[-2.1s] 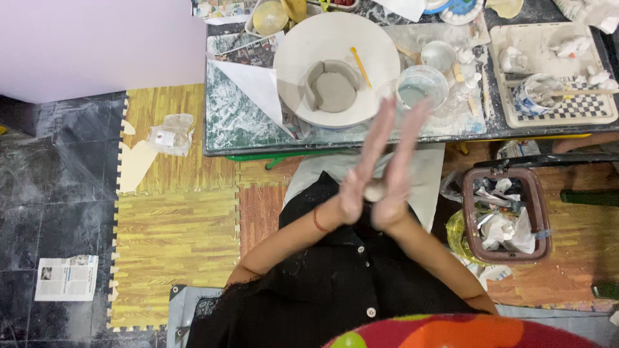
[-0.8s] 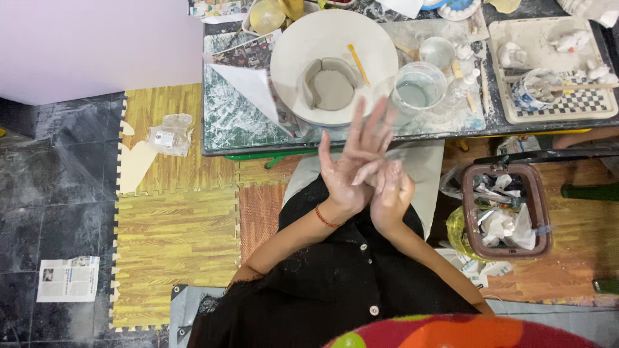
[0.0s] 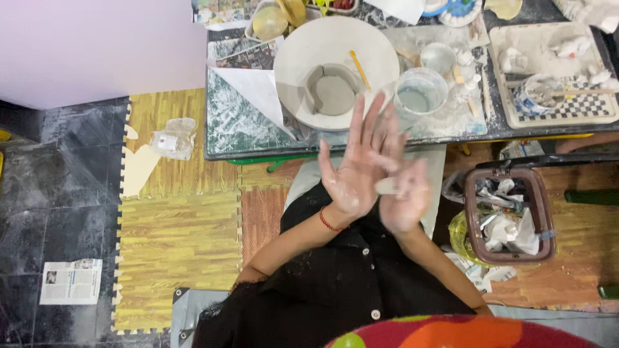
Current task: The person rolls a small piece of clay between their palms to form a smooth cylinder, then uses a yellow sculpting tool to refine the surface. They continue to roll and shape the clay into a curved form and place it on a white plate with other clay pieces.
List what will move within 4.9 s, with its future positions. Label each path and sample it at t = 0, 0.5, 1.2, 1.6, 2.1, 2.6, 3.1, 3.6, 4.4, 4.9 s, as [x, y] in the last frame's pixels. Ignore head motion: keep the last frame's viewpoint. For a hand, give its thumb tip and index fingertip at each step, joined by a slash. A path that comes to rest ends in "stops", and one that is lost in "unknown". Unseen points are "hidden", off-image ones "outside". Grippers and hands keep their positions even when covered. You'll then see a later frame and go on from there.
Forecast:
small oval piece of grey clay: [389, 186] [399, 182] [415, 194] [411, 191] [396, 206] [394, 202] [396, 201] [392, 198] [396, 195] [398, 193]
left hand: [319, 139]/[361, 92] [342, 150]/[367, 100] [398, 201]/[398, 179] [402, 212]/[403, 175] [396, 217]/[402, 193] [395, 216]/[395, 194] [397, 214]/[392, 193] [396, 208]/[392, 187] [398, 205]/[395, 183] [399, 203]/[396, 181]
right hand: [426, 161]/[398, 189] [436, 160]/[409, 186] [403, 203]/[409, 176] [412, 202]/[417, 182] [415, 223]/[426, 190] [400, 207]/[408, 209] [397, 245]/[396, 212] [388, 240]/[384, 207] [393, 205]/[409, 175] [406, 190]/[412, 169]

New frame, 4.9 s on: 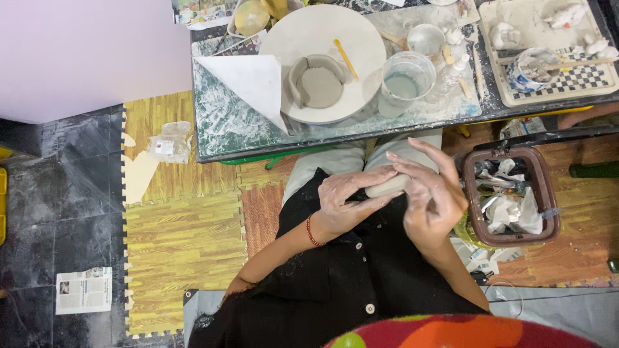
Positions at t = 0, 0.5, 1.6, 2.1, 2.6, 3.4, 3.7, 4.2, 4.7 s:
small oval piece of grey clay: [388, 186] [391, 182] [397, 170] [381, 170] [383, 173] [384, 173] [381, 172] [371, 174] [394, 176]
left hand: [392, 195]/[386, 173] [391, 193]/[390, 170] [392, 194]/[366, 138] [368, 152]/[403, 141] [372, 154]/[404, 140] [374, 154]/[402, 138] [373, 156]/[398, 132] [361, 152]/[392, 127] [386, 189]/[396, 171]
right hand: [395, 183]/[400, 161] [391, 182]/[398, 160] [408, 173]/[408, 142] [371, 180]/[381, 143] [390, 175]/[383, 148] [394, 173]/[384, 149] [391, 174]/[382, 147] [358, 194]/[371, 154] [381, 193]/[389, 160]

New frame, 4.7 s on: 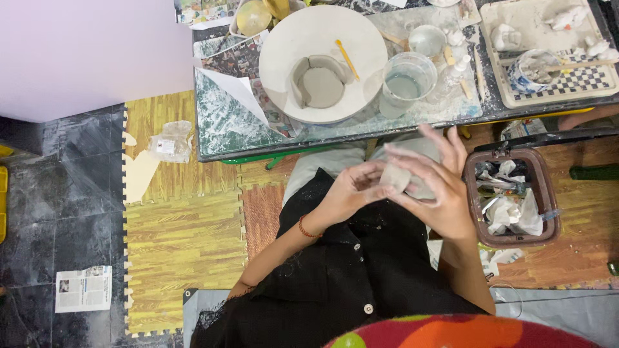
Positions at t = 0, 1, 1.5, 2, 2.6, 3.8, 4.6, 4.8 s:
small oval piece of grey clay: [395, 177] [385, 200] [384, 193] [373, 188] [350, 189] hidden hidden [361, 163]
left hand: [386, 190]/[397, 173] [393, 207]/[390, 189] [392, 197]/[394, 182] [355, 148]/[390, 138] [322, 163]/[348, 94] [336, 139]/[371, 107] [358, 140]/[392, 124] [328, 130]/[358, 103]
right hand: [381, 194]/[390, 161] [373, 214]/[378, 187] [374, 206]/[379, 175] [367, 189]/[408, 108] [366, 214]/[384, 133] [333, 151]/[353, 95] [353, 135]/[341, 108] [375, 159]/[389, 131]

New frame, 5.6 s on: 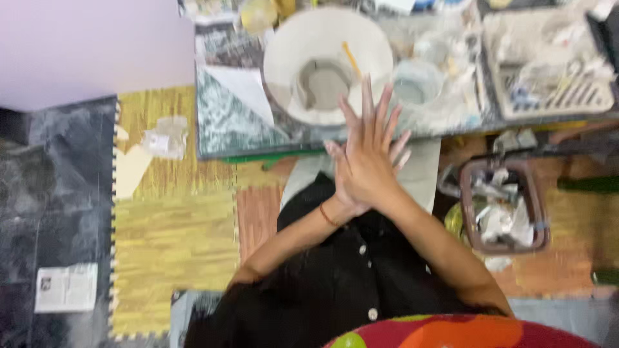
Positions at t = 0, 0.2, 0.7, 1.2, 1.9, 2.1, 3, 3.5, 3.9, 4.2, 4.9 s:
small oval piece of grey clay: hidden hidden hidden [369, 192] [374, 186] [359, 177] [363, 171] [363, 178] [364, 184] [365, 185] [369, 181]
left hand: [335, 145]/[379, 112] [345, 133]/[386, 117] [338, 134]/[374, 113] [343, 142]/[380, 125] [361, 139]/[396, 124] [343, 137]/[367, 110] [329, 139]/[376, 105] [338, 165]/[351, 112] [347, 169]/[373, 118] [347, 157]/[373, 95] [344, 153]/[366, 84]
right hand: [333, 143]/[349, 101] [353, 138]/[369, 100] [367, 126]/[376, 90] [371, 117]/[377, 85] [372, 123]/[383, 90] [374, 171]/[395, 128] [363, 185]/[377, 150] [345, 176]/[352, 104] [362, 183]/[384, 96] [375, 179]/[391, 89] [368, 176]/[398, 85]

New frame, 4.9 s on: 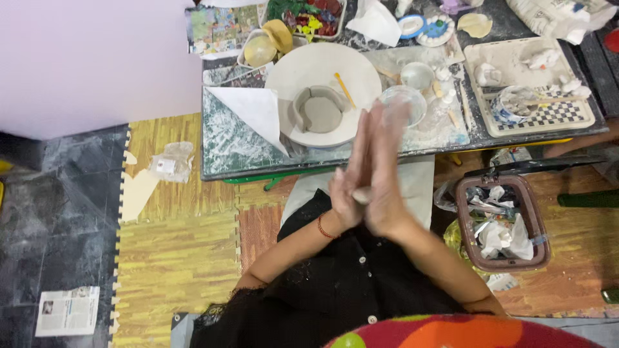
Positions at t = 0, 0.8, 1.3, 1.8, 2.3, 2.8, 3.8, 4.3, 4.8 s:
small oval piece of grey clay: [363, 195] [367, 190] [372, 190] [367, 196] [373, 200] [375, 201] [352, 211] [350, 196] [338, 206]
long curved grey clay slab: [301, 108] [301, 108] [301, 108] [301, 108] [301, 108] [301, 108] [301, 108] [301, 108] [287, 105]
left hand: [341, 170]/[359, 112] [351, 164]/[383, 131] [344, 165]/[366, 141] [358, 158]/[395, 133] [359, 158]/[396, 140] [362, 161]/[403, 142] [323, 175]/[355, 159] [332, 203]/[327, 162] [321, 193]/[319, 146]
right hand: [361, 189]/[385, 113] [370, 144]/[401, 90] [371, 157]/[348, 125] [355, 163]/[376, 116] [352, 159]/[378, 124] [364, 193]/[362, 123] [355, 218]/[354, 201] [347, 207]/[355, 189] [335, 215]/[340, 197]

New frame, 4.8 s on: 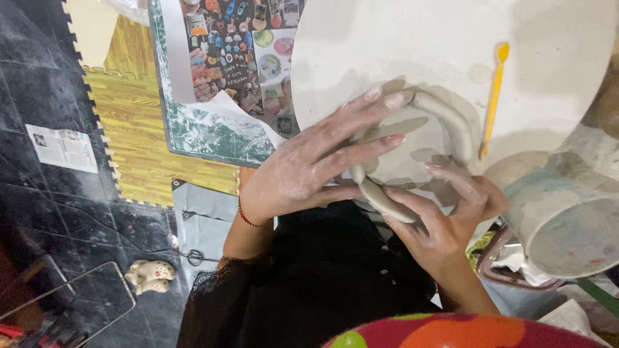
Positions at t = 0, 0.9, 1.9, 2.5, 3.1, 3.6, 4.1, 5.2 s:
small oval piece of grey clay: [388, 202] [391, 186] [387, 224] [410, 233] [415, 215] [402, 72] [396, 47] [396, 47]
long curved grey clay slab: [360, 159] [365, 90] [343, 113] [351, 105] [347, 115] [355, 104] [351, 112] [329, 129]
round white turntable plate: [450, 58] [450, 58] [395, 39] [396, 46] [395, 57] [382, 63] stops
left hand: [371, 202]/[395, 145] [356, 189]/[366, 165] [347, 195]/[348, 189] [352, 199]/[369, 180] [346, 204]/[368, 180] [383, 203]/[360, 133] [380, 201]/[367, 137] [317, 227]/[296, 108]
right hand: [379, 208]/[397, 196] [387, 202]/[407, 192] [397, 239]/[400, 231] [425, 255]/[424, 241] [411, 231]/[431, 222] [399, 95]/[415, 71] [393, 173]/[410, 140] [405, 201]/[412, 174]

